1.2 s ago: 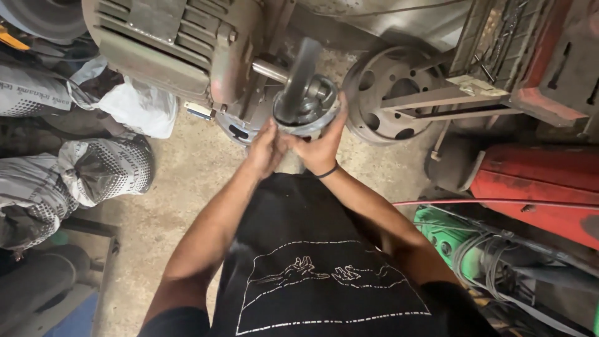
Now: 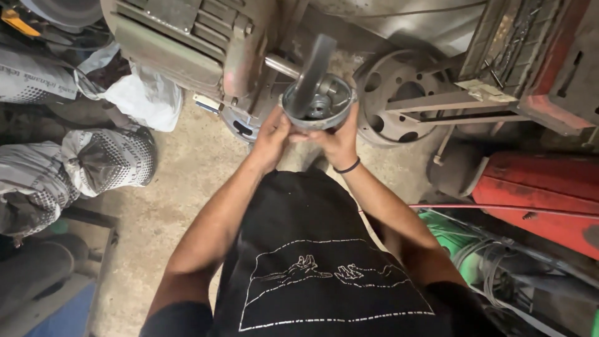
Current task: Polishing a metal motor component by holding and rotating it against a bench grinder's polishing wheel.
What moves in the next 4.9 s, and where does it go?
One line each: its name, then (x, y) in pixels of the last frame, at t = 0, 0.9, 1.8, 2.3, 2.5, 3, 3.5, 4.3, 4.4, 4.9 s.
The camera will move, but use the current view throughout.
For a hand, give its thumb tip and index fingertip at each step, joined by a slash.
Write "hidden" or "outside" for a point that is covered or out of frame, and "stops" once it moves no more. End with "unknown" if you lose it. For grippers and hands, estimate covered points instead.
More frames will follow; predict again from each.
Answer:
round metal motor end cover: (318, 103) (311, 126) (316, 106) (290, 156) (286, 153) (310, 142) (304, 154) (315, 137) (316, 137) (313, 155)
left hand: (288, 115)/(296, 97) (275, 113)/(300, 122) (293, 81)/(313, 87) (277, 136)/(277, 123) (279, 145)/(267, 122) (305, 138)/(307, 114) (301, 150)/(300, 128) (319, 136)/(292, 116) (321, 133)/(294, 114) (304, 147)/(296, 127)
right hand: (308, 132)/(348, 78) (319, 163)/(331, 97) (301, 138)/(358, 93) (295, 130)/(292, 119) (289, 126)/(288, 117) (318, 116)/(317, 112) (316, 127)/(316, 122) (304, 116)/(302, 114) (305, 114)/(304, 114) (325, 124)/(327, 119)

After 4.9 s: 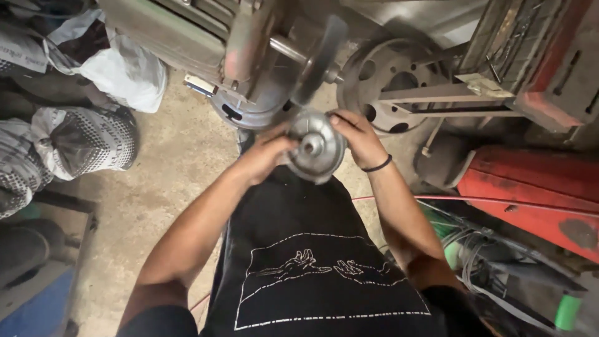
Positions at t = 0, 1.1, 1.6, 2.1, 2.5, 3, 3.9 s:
round metal motor end cover: (314, 146) (317, 129) (315, 141) (313, 128) (316, 126) (337, 122) (319, 127)
left hand: (307, 138)/(296, 116) (317, 135)/(300, 100) (304, 139)/(300, 113) (323, 139)/(295, 108) (321, 134)/(296, 108) (337, 138)/(335, 123) (320, 134)/(300, 112)
right hand: (328, 114)/(328, 108) (322, 117)/(322, 118) (335, 121)/(335, 111) (323, 117)/(318, 112) (328, 118)/(324, 115) (345, 124)/(341, 122) (332, 129)/(329, 118)

